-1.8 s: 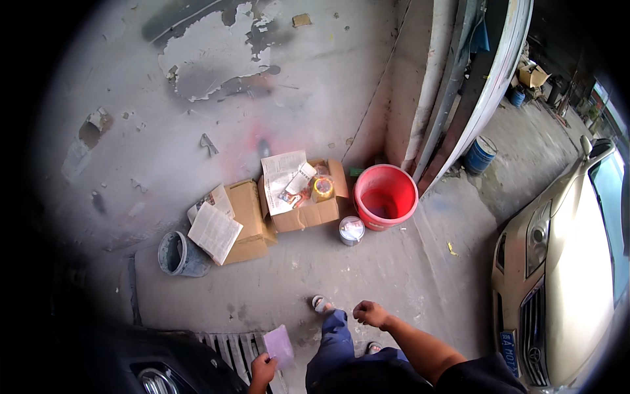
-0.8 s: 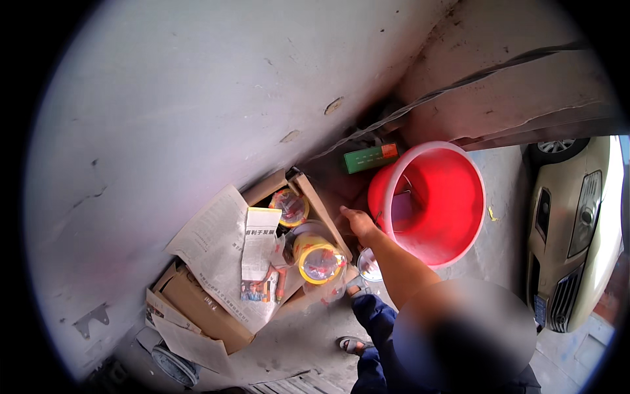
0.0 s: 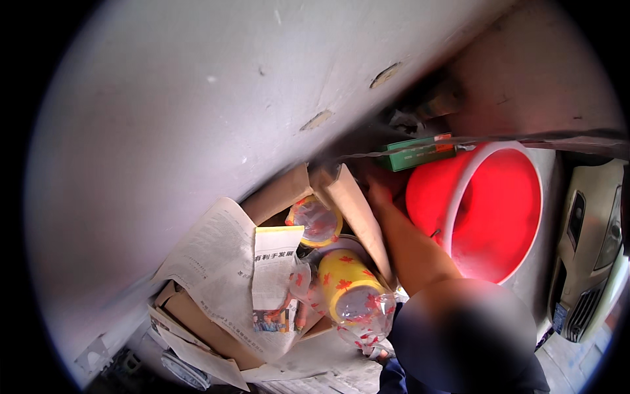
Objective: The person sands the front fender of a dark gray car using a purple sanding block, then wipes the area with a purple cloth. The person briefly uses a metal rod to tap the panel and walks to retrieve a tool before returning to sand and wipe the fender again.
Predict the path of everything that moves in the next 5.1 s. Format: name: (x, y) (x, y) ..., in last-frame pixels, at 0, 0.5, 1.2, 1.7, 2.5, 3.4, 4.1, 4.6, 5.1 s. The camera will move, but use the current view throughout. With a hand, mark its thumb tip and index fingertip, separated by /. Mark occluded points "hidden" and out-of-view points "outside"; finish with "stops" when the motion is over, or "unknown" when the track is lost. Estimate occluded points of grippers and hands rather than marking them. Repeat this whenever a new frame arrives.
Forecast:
purple sandpaper pad: hidden hidden outside outside (528, 379) outside outside outside outside
T-shaped metal rod: hidden (409, 193) (488, 296) (444, 385) outside outside outside outside outside
left hand: outside outside outside outside (533, 373)/(535, 368) outside outside outside outside
right hand: (365, 176)/(358, 180) (390, 188)/(388, 191) (491, 329)/(492, 333) (443, 372)/(449, 364) outside outside outside outside outside

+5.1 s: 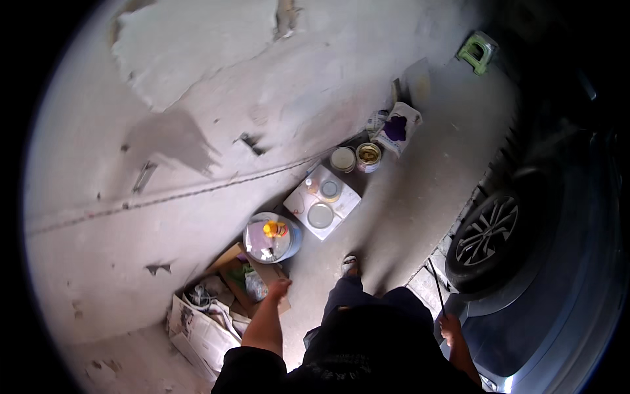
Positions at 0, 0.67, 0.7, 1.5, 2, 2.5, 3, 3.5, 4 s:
T-shaped metal rod: (438, 289) (440, 272) (443, 272) (456, 200) (465, 161) (503, 129) (510, 121) (531, 125) (532, 131)
left hand: (291, 281)/(288, 284) (390, 154)/(382, 158) (400, 146)/(391, 151) (533, 121)/(544, 123) (561, 153)/(571, 162) (556, 145)/(559, 155) (557, 148)/(556, 161) (567, 137)/(567, 149) (555, 146)/(560, 155)
right hand: (440, 318)/(438, 324) (434, 291)/(431, 295) (437, 289)/(434, 294) (443, 194)/(437, 191) (460, 142)/(454, 140) (498, 108)/(495, 109) (507, 103)/(505, 105) (525, 108)/(525, 111) (528, 114)/(528, 118)

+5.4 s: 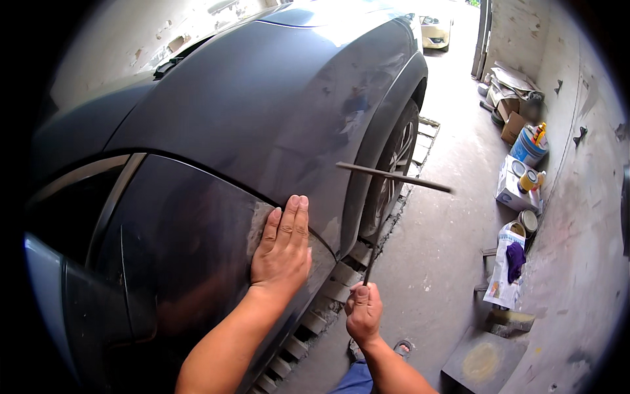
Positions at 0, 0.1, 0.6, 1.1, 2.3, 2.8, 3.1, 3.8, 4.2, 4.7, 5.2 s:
T-shaped metal rod: (377, 234) (382, 239) (384, 221) (381, 211) (354, 238) (354, 227) (368, 220) (357, 209) (393, 263) (391, 276) (394, 283)
right hand: (361, 287)/(351, 292) (360, 285)/(352, 289) (356, 274)/(349, 280) (366, 267)/(356, 277) (342, 288)/(345, 291) (346, 281)/(349, 283) (349, 275)/(352, 278) (356, 261)/(355, 268) (382, 305)/(376, 314) (389, 316)/(386, 320) (388, 320)/(385, 322)

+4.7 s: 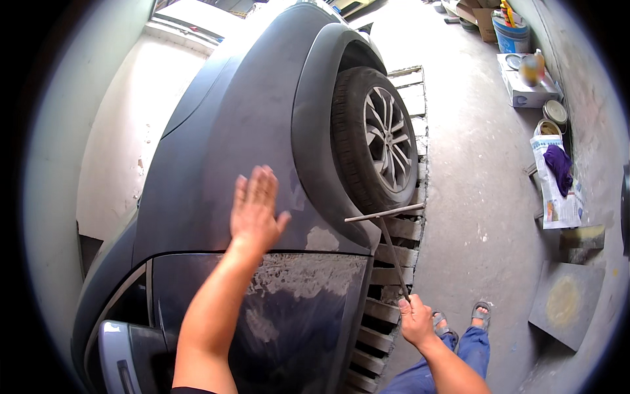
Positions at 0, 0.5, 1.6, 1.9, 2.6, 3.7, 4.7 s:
T-shaped metal rod: (394, 258) (402, 263) (398, 285) (398, 291) (400, 337) (526, 370) hidden
left hand: (288, 212)/(272, 174) (311, 228)/(305, 191) (311, 280)/(293, 250) (298, 321)/(276, 300) (294, 349)/(278, 330) (241, 193)/(224, 162) (369, 255)/(362, 239)
right hand: (402, 301)/(406, 304) (406, 304)/(407, 306) (405, 329)/(409, 331) (402, 337)/(407, 335) (401, 378)/(407, 373) outside/(518, 391) (552, 216)/(552, 214)

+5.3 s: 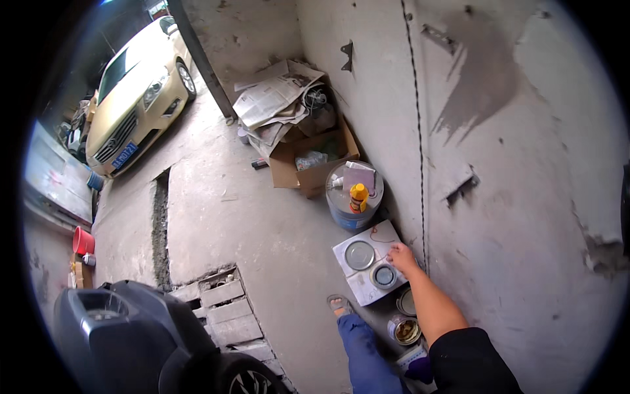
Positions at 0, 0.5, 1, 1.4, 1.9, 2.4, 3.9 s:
purple sandpaper pad: (358, 179) (359, 186) (359, 152) (280, 355) outside outside outside
left hand: outside outside outside (274, 388)/(259, 377) outside outside unknown
right hand: (389, 249)/(389, 244) (367, 191)/(383, 184) (375, 159)/(378, 158) (295, 332)/(285, 326) outside outside outside

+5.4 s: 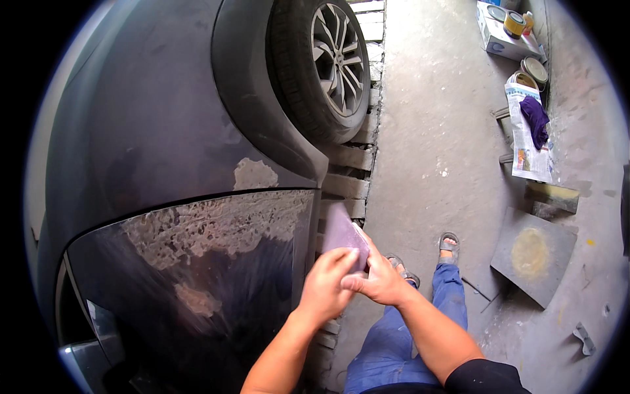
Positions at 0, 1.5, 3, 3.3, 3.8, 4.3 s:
purple sandpaper pad: (345, 239) (159, 163) (154, 122) (153, 137) (155, 135) (158, 201)
left hand: (356, 274)/(353, 252) (181, 353)/(162, 334) (181, 347)/(166, 332) (180, 346)/(166, 330) (181, 347)/(167, 330) (186, 352)/(169, 334)
right hand: (340, 284)/(355, 227) (156, 188)/(157, 126) (145, 147)/(162, 87) (146, 161)/(161, 101) (143, 158)/(166, 102) (159, 223)/(153, 162)

